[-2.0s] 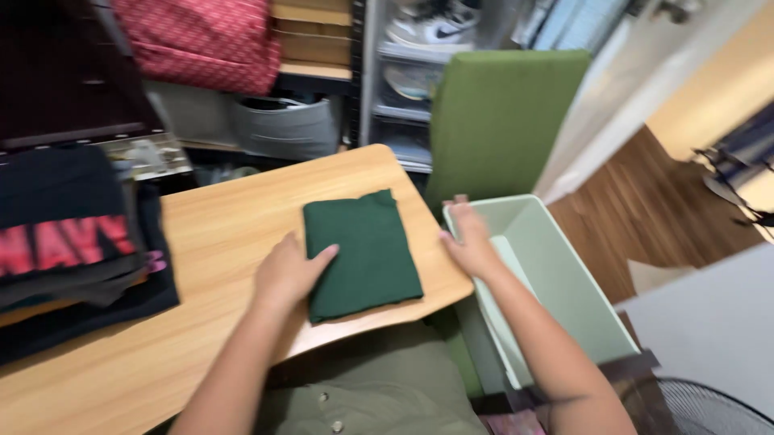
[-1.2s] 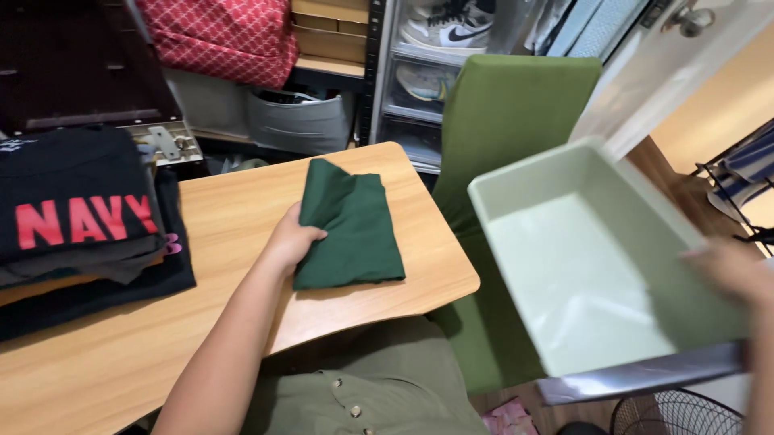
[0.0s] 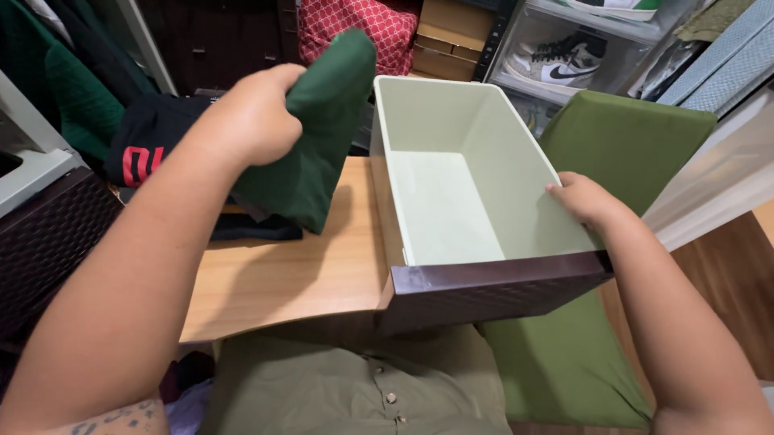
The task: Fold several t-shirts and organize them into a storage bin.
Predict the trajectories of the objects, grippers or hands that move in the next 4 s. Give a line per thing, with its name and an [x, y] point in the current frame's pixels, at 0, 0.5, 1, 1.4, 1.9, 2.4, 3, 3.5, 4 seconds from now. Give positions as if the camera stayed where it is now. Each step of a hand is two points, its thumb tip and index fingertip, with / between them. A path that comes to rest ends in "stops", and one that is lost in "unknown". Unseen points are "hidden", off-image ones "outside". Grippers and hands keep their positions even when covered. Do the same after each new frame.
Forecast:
dark green t-shirt: [308, 139] [315, 286] [307, 277] [308, 273] [222, 218] [197, 128] [189, 138] [192, 156] [192, 123]
pale green drawer bin with brown front: [472, 199] [467, 196] [471, 191] [490, 176] stops
left hand: [289, 116]/[318, 78] [329, 334]/[347, 300] [330, 341]/[348, 288] [307, 321]/[326, 290] [177, 190]/[210, 157] [183, 159]/[214, 140] [183, 114]/[190, 120] [226, 113]/[234, 111] [118, 154]/[131, 150]
right hand: [549, 188]/[547, 184] [564, 262]/[554, 228] [487, 265]/[484, 238] [383, 288]/[367, 236] [301, 191]/[299, 157] [285, 175]/[246, 147] [231, 200]/[191, 116] [222, 212]/[182, 133] [234, 177]/[183, 138]

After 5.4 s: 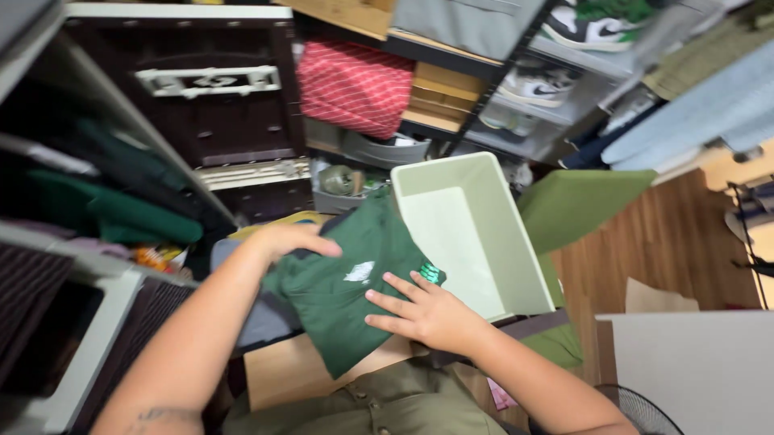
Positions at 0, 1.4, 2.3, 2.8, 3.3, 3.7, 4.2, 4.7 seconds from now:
dark green t-shirt: [354, 280] [430, 224] [406, 256] [396, 235] [397, 239] [401, 246] stops
pale green drawer bin with brown front: [472, 248] [502, 246] [507, 253] [469, 249] stops
black Old Navy t-shirt: [336, 225] [426, 180] [392, 215] [397, 186] [394, 198] [395, 208] [387, 245] [382, 243]
left hand: [331, 235]/[349, 241] [419, 223]/[416, 201] [394, 256]/[386, 234] [381, 234]/[380, 201] [381, 243]/[386, 201] [386, 252]/[390, 208] [378, 233]/[369, 201] [286, 276]/[269, 229]
right hand: [404, 323]/[371, 316] [551, 287]/[567, 290] [561, 254]/[573, 252] [542, 268]/[552, 268] [541, 265]/[553, 265] [531, 264]/[541, 264] [409, 235]/[399, 240] [403, 234]/[394, 244]

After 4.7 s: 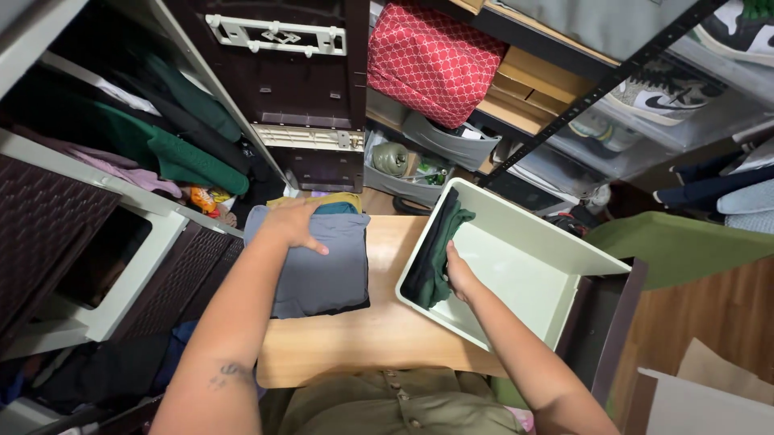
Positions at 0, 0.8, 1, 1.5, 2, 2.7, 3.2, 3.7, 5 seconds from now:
black Old Navy t-shirt: [427, 248] [425, 241] [424, 248] [424, 256] [425, 260] [430, 260] [464, 264] stops
gray and teal folded t-shirts: [317, 263] [317, 263] [317, 263] [310, 252] [315, 245] [326, 235] [420, 235] [444, 254] [437, 276]
left hand: [322, 255]/[317, 203] [341, 297]/[340, 258] [321, 294]/[347, 270] [320, 285]/[340, 253] [311, 267]/[334, 237] [321, 235]/[340, 207] [426, 225]/[428, 200] [482, 268]/[475, 241] [444, 286]/[439, 271]
right hand: [451, 242]/[439, 248] [452, 242]/[445, 232] [455, 242]/[448, 233] [459, 235]/[451, 233] [459, 236]/[445, 237] [460, 240]/[448, 241] [462, 252]/[448, 241] [447, 259]/[430, 254] [569, 316]/[577, 288]

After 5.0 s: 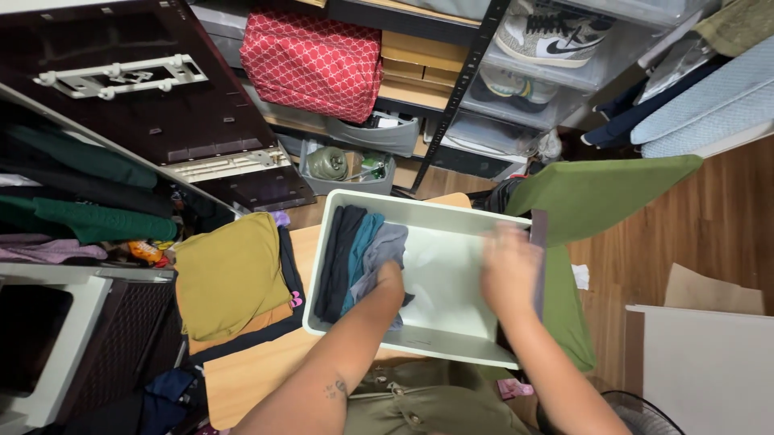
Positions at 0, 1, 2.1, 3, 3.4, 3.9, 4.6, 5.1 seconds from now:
pale green drawer bin with brown front: [426, 278] [441, 243] [440, 255] [406, 270] stops
black Old Navy t-shirt: [335, 262] [335, 262] [335, 262] [335, 262] [335, 262] [301, 231] [328, 204] [341, 209]
gray and teal folded t-shirts: [377, 260] [412, 262] [384, 253] [359, 242] [352, 251] [358, 252] [361, 254] [364, 261]
left hand: [391, 266]/[383, 254] [404, 253]/[395, 226] [383, 302]/[414, 250] [351, 274]/[369, 253] [373, 277]/[372, 260] [356, 253]/[350, 228] [368, 253]/[314, 211] [360, 254]/[331, 231]
right hand: [491, 265]/[491, 236] [524, 232]/[545, 158] [544, 256]/[578, 206] [417, 267]/[416, 248] [375, 254]/[371, 261] [358, 259]/[358, 242] [364, 258]/[378, 249] [366, 254]/[364, 247]

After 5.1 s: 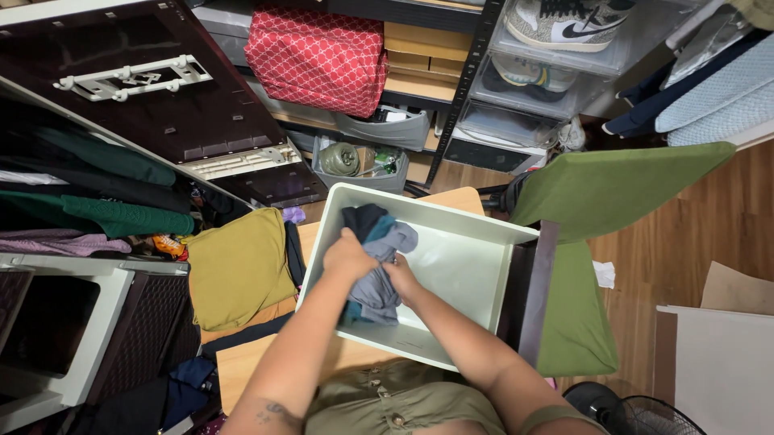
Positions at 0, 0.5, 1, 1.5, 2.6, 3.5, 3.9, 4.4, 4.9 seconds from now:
gray and teal folded t-shirts: [381, 268] [389, 269] [373, 273] [363, 271] [363, 270] [365, 275] [377, 270] [367, 263] [373, 266]
left hand: [377, 263]/[347, 238] [371, 257]/[371, 244] [393, 319]/[390, 275] [399, 297]/[382, 256] [385, 332]/[401, 278] [359, 228]/[361, 224] [362, 205]/[362, 207] [372, 303]/[379, 258] [378, 289]/[384, 255]
right hand: [382, 261]/[381, 253] [437, 245]/[409, 255] [413, 256]/[433, 249] [425, 236]/[411, 229] [424, 252]/[442, 233] [397, 283]/[381, 271] [414, 258]/[429, 252] [405, 243]/[411, 240] [422, 238]/[444, 241]

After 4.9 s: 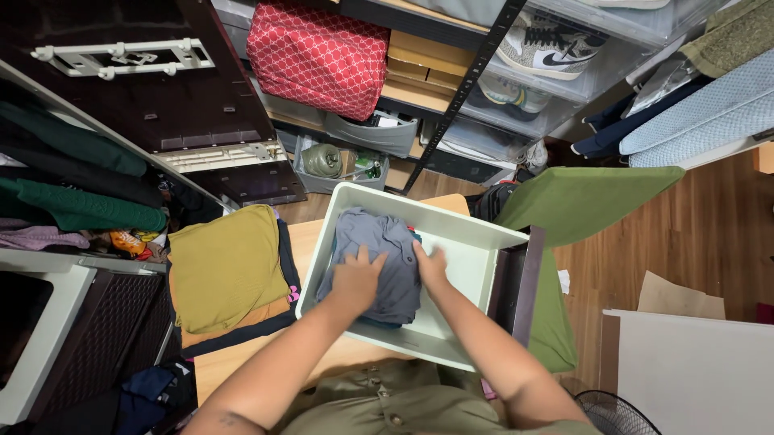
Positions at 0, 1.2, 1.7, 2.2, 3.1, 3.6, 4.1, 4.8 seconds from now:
gray and teal folded t-shirts: [375, 266] [347, 271] [347, 271] [347, 271] [347, 271] [347, 271] [347, 271] hidden
mustard and orange folded t-shirts: [227, 272] [227, 272] [225, 257] [245, 259] [366, 260] stops
left hand: [375, 290]/[380, 256] [279, 264]/[266, 240] [236, 289]/[248, 250] [272, 299]/[262, 239] [373, 300]/[394, 256] [378, 280]/[379, 246] [356, 277]/[370, 243] [376, 312]/[394, 283]
right hand: [415, 242]/[435, 245] [395, 258]/[424, 240] [304, 322]/[292, 309] [285, 261]/[280, 252] [397, 236]/[373, 236] [407, 256]/[405, 242] [408, 259]/[407, 246] [410, 262]/[440, 230]

